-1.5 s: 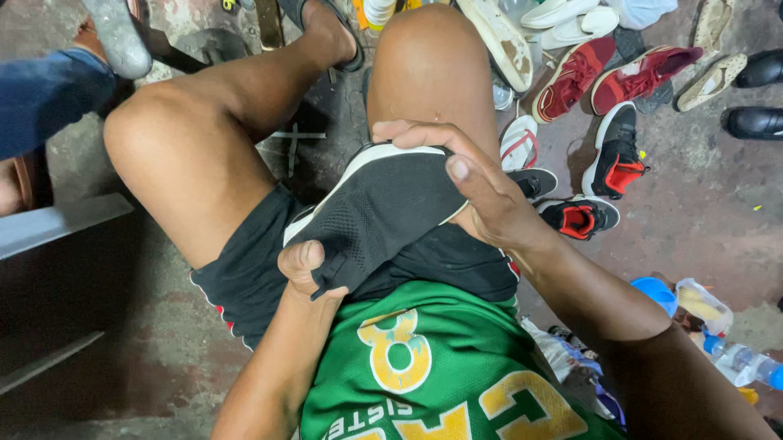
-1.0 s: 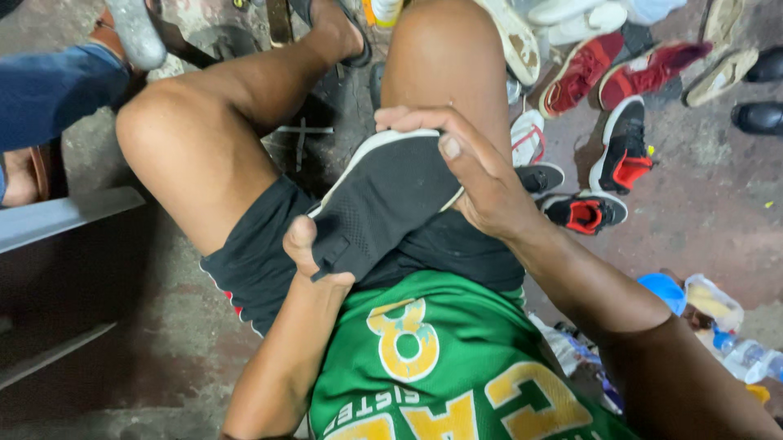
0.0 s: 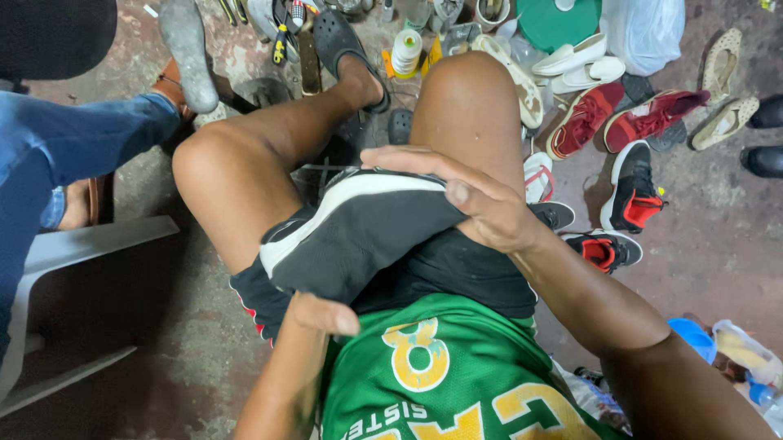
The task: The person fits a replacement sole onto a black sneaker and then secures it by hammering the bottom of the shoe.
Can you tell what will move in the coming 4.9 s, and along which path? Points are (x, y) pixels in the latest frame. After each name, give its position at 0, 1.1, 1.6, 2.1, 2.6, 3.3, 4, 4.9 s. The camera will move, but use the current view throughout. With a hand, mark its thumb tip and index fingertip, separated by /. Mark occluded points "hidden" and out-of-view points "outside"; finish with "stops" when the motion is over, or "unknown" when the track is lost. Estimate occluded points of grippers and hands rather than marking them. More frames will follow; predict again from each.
black knit sneaker with white sole: (357, 230) (336, 208) (332, 234) (338, 230) (343, 229) (349, 219) (358, 213) (345, 153)
left hand: (347, 325)/(363, 229) (339, 253)/(344, 271) (332, 255)/(339, 275) (339, 247)/(334, 248) (365, 251)/(358, 234) (346, 237)/(360, 217) (369, 235)/(377, 228) (395, 247)/(366, 209)
right hand: (456, 182)/(382, 165) (409, 260)/(371, 177) (366, 242)/(347, 219) (376, 249)/(356, 197) (359, 241)/(326, 151) (363, 222)/(340, 151) (411, 218)/(373, 142) (439, 224)/(402, 147)

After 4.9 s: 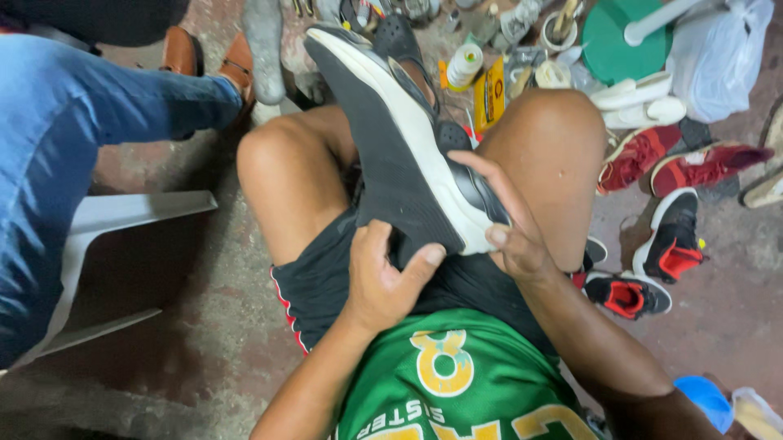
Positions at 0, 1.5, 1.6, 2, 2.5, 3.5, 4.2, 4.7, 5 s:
black knit sneaker with white sole: (404, 153) (429, 141) (429, 136) (424, 142) (412, 140) (420, 128) (466, 119) (504, 120) (514, 120)
left hand: (438, 251)/(414, 209) (336, 52)/(329, 39) (338, 42)/(338, 38) (328, 100)/(333, 86) (418, 224)/(409, 206) (422, 246)/(421, 192) (418, 259)/(395, 216) (401, 168)/(392, 142) (396, 132)/(389, 100)
right hand: (490, 233)/(455, 155) (536, 178)/(430, 187) (520, 157)/(427, 175) (495, 150)/(423, 154) (463, 174)/(420, 160) (464, 237)/(466, 158) (529, 166)/(462, 176) (546, 185)/(479, 168) (547, 179)/(487, 169)

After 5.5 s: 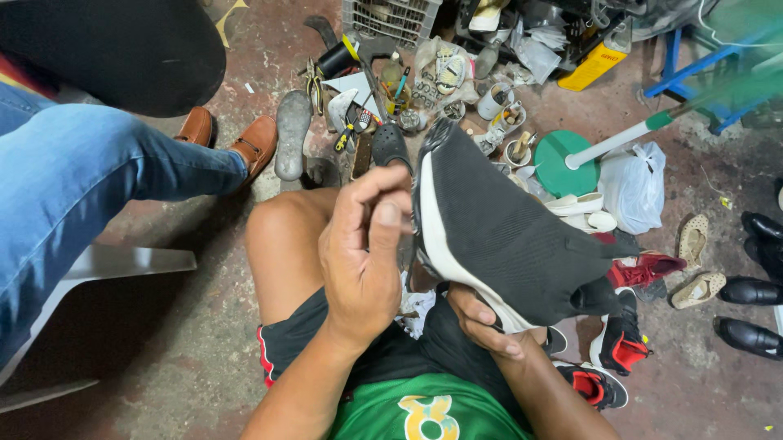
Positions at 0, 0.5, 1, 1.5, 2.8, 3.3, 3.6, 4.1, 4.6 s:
black knit sneaker with white sole: (508, 232) (469, 257) (455, 120) (383, 71) hidden hidden hidden (562, 116) (588, 90)
metal cobbler's shoe last stand: (292, 134) (292, 134) (292, 134) (292, 134) (315, 56) (367, 126) (391, 134) (416, 119) (424, 121)
left hand: (392, 205)/(399, 175) (408, 205)/(371, 161) (296, 189)/(279, 169) (286, 179)/(262, 164) (343, 107)/(328, 81) (395, 148)/(377, 115) (411, 159)/(400, 142) (423, 146)/(415, 136) (436, 148)/(414, 129)
right hand: (490, 242)/(489, 319) (494, 272)/(445, 292) (513, 159)/(479, 141) (414, 33)/(386, 55) unknown

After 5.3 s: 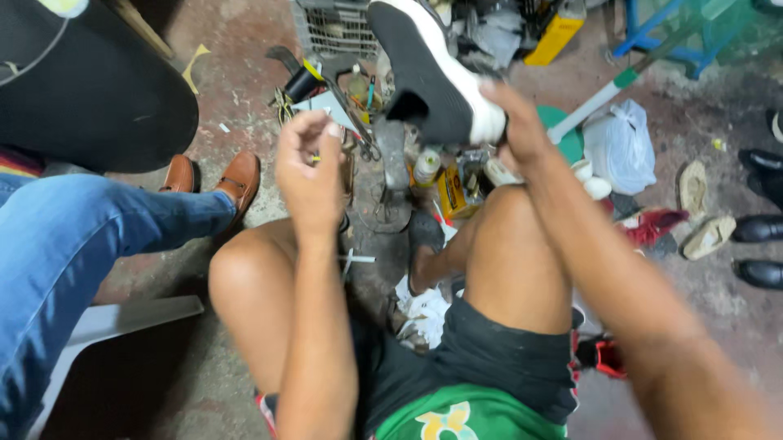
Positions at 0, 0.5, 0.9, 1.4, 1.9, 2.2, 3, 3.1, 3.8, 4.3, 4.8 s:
black knit sneaker with white sole: (434, 76) (394, 66) (400, 108) (400, 126) (385, 136) (379, 140) (378, 147) (384, 153) (423, 130) (408, 141) (408, 141)
left hand: (335, 134)/(326, 124) (331, 171)/(317, 160) (333, 161)/(321, 151) (390, 172)/(398, 168) (381, 200)/(382, 192) (383, 203)/(385, 196) (363, 192)/(369, 188) (364, 196)/(367, 191) (328, 197)/(335, 205) (302, 237)/(301, 238) (271, 236)/(263, 227)
right hand: (487, 84)/(460, 85) (404, 59)/(409, 50) (402, 99)/(412, 99) (393, 154)/(415, 114) (425, 172)/(416, 173) (411, 192)/(402, 189) (416, 181)/(411, 173) (432, 170)/(427, 161) (522, 329)/(519, 331) (453, 317)/(446, 311) (417, 309)/(410, 301)

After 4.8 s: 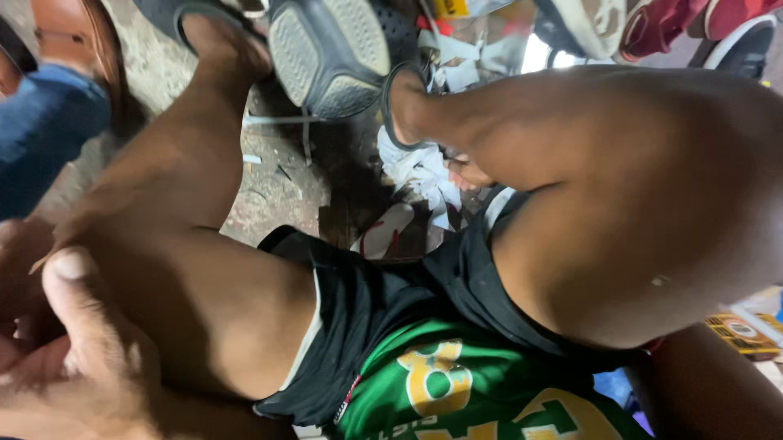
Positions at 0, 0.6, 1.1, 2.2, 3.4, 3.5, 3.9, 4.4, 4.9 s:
black knit sneaker with white sole: (328, 49) (328, 49) (328, 49) outside (344, 2) (343, 17) (346, 27) (350, 40) (344, 11)
claw hammer with wooden handle: hidden hidden hidden (613, 157) outside outside outside outside outside
left hand: (131, 313)/(117, 288) (114, 268)/(73, 247) (138, 235)/(103, 230) (343, 52)/(332, 83) (383, 102)/(342, 84) (382, 102)/(341, 84) (385, 100)/(344, 84) (381, 92)/(338, 77) (374, 91)/(330, 70)
right hand: (422, 202)/(413, 191) (414, 190)/(403, 177) (453, 180)/(442, 166) (597, 148)/(604, 138) outside outside outside outside outside

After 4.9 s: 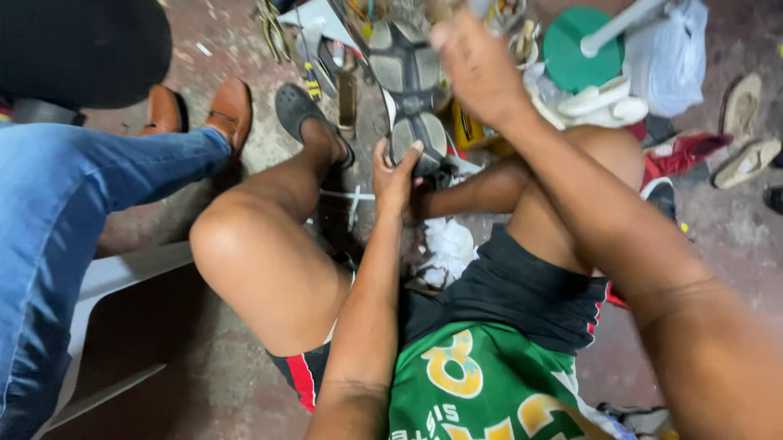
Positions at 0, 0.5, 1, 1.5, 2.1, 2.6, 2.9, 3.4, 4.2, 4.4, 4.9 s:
black knit sneaker with white sole: (410, 98) (402, 88) (397, 86) (391, 87) (382, 72) (378, 67) (388, 54) (380, 46) (386, 65) (398, 59) (386, 64)
claw hammer with wooden handle: (440, 10) (553, 24) (531, 4) outside (464, 52) (407, 57) (515, 32) (453, 28) (462, 48) (502, 109) (474, 208)
left hand: (419, 146)/(386, 138) (407, 142)/(377, 135) (403, 137)/(376, 130) (399, 134)/(373, 127) (394, 117)/(370, 113) (397, 107)/(365, 101) (430, 121)/(363, 82) (418, 110)/(357, 77) (429, 128)/(360, 87) (439, 126)/(368, 72) (403, 113)/(348, 63)
right hand: (443, 50)/(452, 58) (538, 12)/(520, 28) (475, 31)/(475, 39) (410, 14)/(419, 18) (441, 93)/(446, 86) (432, 77)/(440, 78) (500, 87)/(482, 91) (464, 84)/(470, 93) (453, 112)/(449, 110) (464, 152)/(464, 153) (424, 180)/(430, 177)

